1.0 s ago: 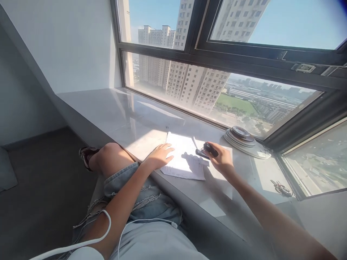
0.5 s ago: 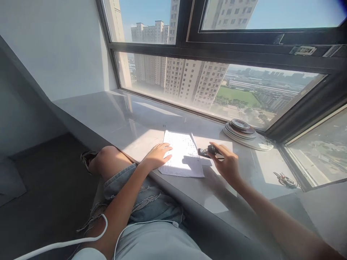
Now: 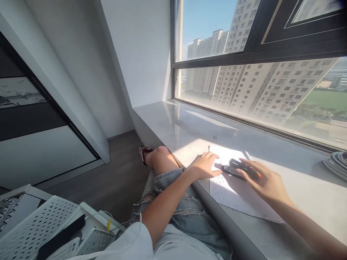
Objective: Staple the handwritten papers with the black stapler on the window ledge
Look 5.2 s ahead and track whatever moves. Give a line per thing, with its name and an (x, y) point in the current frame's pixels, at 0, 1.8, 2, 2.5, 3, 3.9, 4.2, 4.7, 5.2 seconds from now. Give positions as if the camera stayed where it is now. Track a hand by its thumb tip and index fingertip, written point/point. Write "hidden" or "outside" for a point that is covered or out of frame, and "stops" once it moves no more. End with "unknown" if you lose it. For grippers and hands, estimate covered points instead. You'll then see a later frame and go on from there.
black stapler with orange tab: (241, 170) (236, 161) (231, 164) (239, 166) (240, 168) (238, 172) stops
left hand: (221, 171)/(222, 160) (210, 147)/(210, 145) (216, 151)/(218, 151) (208, 149)/(206, 147) (249, 170)/(239, 165) (213, 160)/(219, 159) (217, 165)/(223, 159) (221, 154)/(221, 151) (214, 140)/(219, 139)
right hand: (241, 170)/(238, 162) (248, 171)/(242, 162) (246, 177)/(233, 170) (241, 169)/(245, 165) (244, 173)/(241, 165) (284, 165)/(279, 171) (286, 167)/(281, 171) (283, 165)/(275, 164) (284, 166)/(274, 163)

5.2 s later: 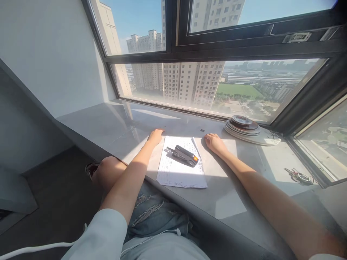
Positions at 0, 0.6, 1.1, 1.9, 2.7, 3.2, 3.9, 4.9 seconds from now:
black stapler with orange tab: (185, 156) (185, 156) (185, 156) (185, 156) (185, 156) (185, 156) (184, 155) (212, 149)
handwritten white papers: (182, 162) (182, 162) (182, 162) (182, 162) (182, 162) (182, 162) (182, 162) (203, 158)
small strip of staples: (163, 133) (165, 135) (168, 139) hidden hidden hidden hidden hidden
left hand: (162, 134)/(166, 132) (161, 136)/(166, 135) (166, 140)/(170, 139) (172, 148)/(174, 151) (172, 149)/(174, 152) (172, 150)/(175, 152) (172, 158)/(174, 146) (156, 149)/(160, 146)
right hand: (207, 139)/(203, 139) (208, 139)/(204, 139) (208, 139)/(204, 138) (208, 139)/(204, 139) (208, 139)/(204, 139) (208, 139)/(204, 139) (180, 158)/(182, 155) (205, 149)/(204, 144)

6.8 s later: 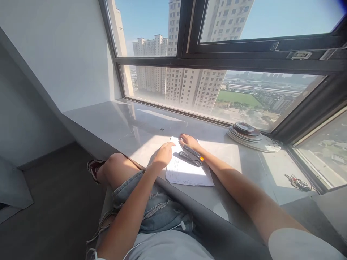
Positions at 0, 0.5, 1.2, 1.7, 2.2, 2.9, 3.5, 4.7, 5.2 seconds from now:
black stapler with orange tab: (192, 156) (190, 155) (224, 165) (219, 168) (218, 168) (219, 166) (218, 166) stops
left hand: (169, 149)/(175, 146) (174, 153)/(179, 148) (175, 153)/(180, 149) (207, 178)/(208, 174) (207, 181)/(212, 175) (207, 186)/(213, 179) stops
right hand: (181, 140)/(180, 138) (190, 159)/(189, 152) (226, 169)/(223, 163) (215, 165)/(215, 164) (213, 165)/(215, 167) (214, 162)/(213, 161) (214, 164)/(209, 161) (212, 167)/(208, 166) (212, 166)/(208, 163)

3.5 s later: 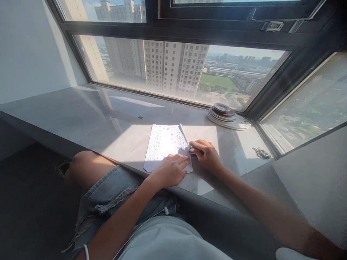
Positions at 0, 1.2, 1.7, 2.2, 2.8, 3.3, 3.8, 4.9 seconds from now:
black stapler with orange tab: (197, 149) (195, 150) (195, 150) (201, 145) (202, 144) (183, 149) (172, 147) (170, 147)
left hand: (186, 171)/(191, 164) (186, 171)/(191, 164) (186, 171)/(190, 164) (185, 168)/(189, 161) (178, 159)/(179, 157) (157, 147)/(162, 143) (149, 143)/(156, 140) (150, 139)/(155, 142)
right hand: (193, 148)/(188, 146) (191, 151)/(188, 151) (191, 150)/(187, 148) (200, 145)/(200, 139) (197, 143)/(200, 137) (179, 151)/(179, 143) (174, 137)/(169, 138) (177, 141)/(172, 142)

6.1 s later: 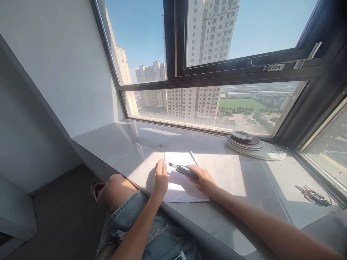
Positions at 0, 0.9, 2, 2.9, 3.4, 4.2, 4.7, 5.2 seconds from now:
small strip of staples: (160, 145) (160, 145) (160, 145) (160, 145) (160, 145) hidden hidden (174, 163)
right hand: (188, 175)/(183, 168) (186, 181)/(178, 178) (189, 171)/(186, 164) (185, 176)/(181, 175) (205, 157)/(206, 159) (208, 158)/(206, 154) (209, 159)/(205, 158) (210, 160)/(206, 159)

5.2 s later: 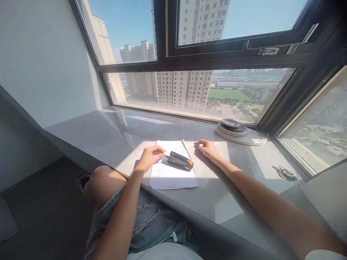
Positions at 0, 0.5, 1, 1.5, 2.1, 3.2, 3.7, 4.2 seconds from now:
black stapler with orange tab: (181, 161) (181, 161) (181, 161) (181, 161) (181, 161) (179, 160) (178, 160) (206, 162)
handwritten white papers: (173, 165) (173, 165) (173, 165) (173, 165) (173, 165) (173, 165) (173, 165) (197, 167)
left hand: (165, 154)/(163, 153) (164, 154)/(165, 155) (165, 156)/(167, 155) (165, 155)/(167, 154) (165, 156)/(168, 155) (165, 158)/(165, 155) (157, 151)/(160, 148) (148, 154)/(146, 149)
right hand: (200, 148)/(196, 147) (199, 147)/(195, 147) (199, 148)/(196, 148) (199, 148)/(196, 148) (199, 147)/(195, 148) (179, 168)/(180, 159) (179, 167)/(178, 160) (204, 166)/(202, 156)

